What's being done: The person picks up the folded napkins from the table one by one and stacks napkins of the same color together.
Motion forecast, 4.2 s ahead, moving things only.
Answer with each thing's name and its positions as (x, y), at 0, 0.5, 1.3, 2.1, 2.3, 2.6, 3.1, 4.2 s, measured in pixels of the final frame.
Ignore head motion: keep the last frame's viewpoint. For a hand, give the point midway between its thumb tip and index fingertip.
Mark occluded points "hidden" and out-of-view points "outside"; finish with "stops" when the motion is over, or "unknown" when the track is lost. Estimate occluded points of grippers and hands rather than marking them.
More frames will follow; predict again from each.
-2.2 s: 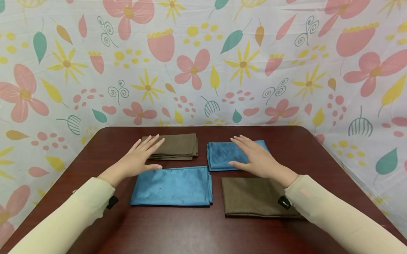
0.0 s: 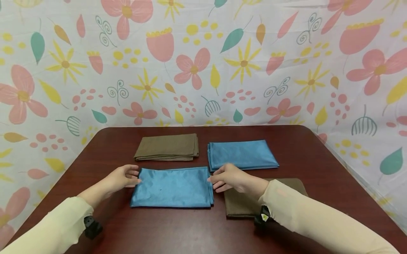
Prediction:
folded blue napkin: (172, 188) (171, 188) (170, 186) (168, 183) (168, 180) (169, 176) (173, 169) (189, 158)
left hand: (147, 175) (146, 179) (144, 179) (144, 178) (142, 175) (143, 170) (146, 166) (160, 155)
right hand: (217, 177) (211, 180) (213, 175) (212, 174) (212, 171) (212, 168) (217, 161) (233, 149)

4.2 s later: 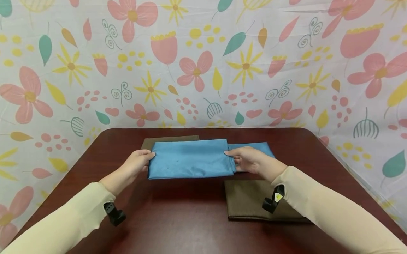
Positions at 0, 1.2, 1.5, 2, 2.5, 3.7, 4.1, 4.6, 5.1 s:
folded blue napkin: (191, 159) (208, 152) (212, 149) (220, 145) (228, 144) (241, 154) stops
left hand: (162, 156) (180, 147) (184, 145) (192, 141) (201, 139) (217, 149) stops
right hand: (235, 150) (251, 143) (255, 141) (261, 137) (268, 139) (279, 147) (279, 150) stops

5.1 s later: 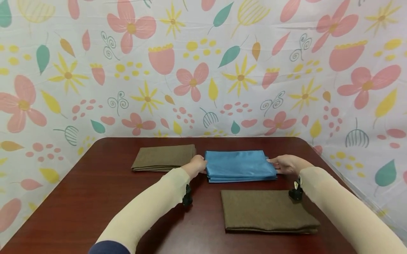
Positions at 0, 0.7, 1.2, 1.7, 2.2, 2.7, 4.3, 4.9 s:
left hand: (213, 160) (213, 159) (213, 160) (215, 162) (212, 167) (213, 176) (234, 204) (237, 208)
right hand: (274, 160) (272, 161) (273, 159) (278, 158) (287, 163) (294, 169) (308, 198) (308, 195)

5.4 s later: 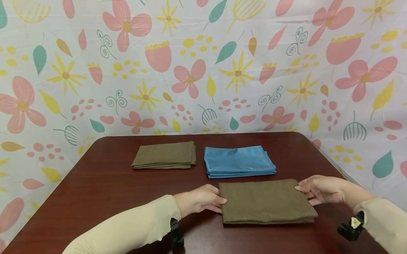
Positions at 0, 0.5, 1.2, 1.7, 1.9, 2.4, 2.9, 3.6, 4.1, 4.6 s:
folded olive-brown napkin: (265, 201) (258, 186) (247, 167) (233, 159) (228, 157) (219, 152) (207, 148) (194, 145) (189, 143) (183, 140)
left hand: (235, 200) (226, 184) (212, 165) (202, 156) (198, 154) (189, 150) (179, 146) (167, 143) (162, 139) (157, 136)
right hand: (304, 189) (296, 178) (284, 158) (270, 151) (266, 148) (258, 142) (247, 138) (230, 137) (229, 134) (224, 133)

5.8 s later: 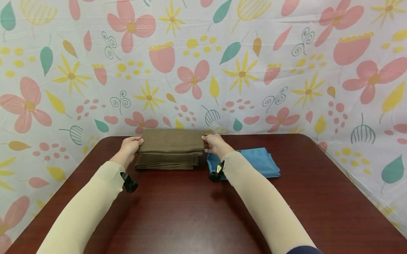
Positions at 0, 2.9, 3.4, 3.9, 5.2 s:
folded olive-brown napkin: (172, 141) (168, 151) stops
left hand: (148, 138) (146, 151) (146, 150) (143, 151) (150, 134)
right hand: (208, 137) (205, 151) (201, 150) (202, 147) (211, 136)

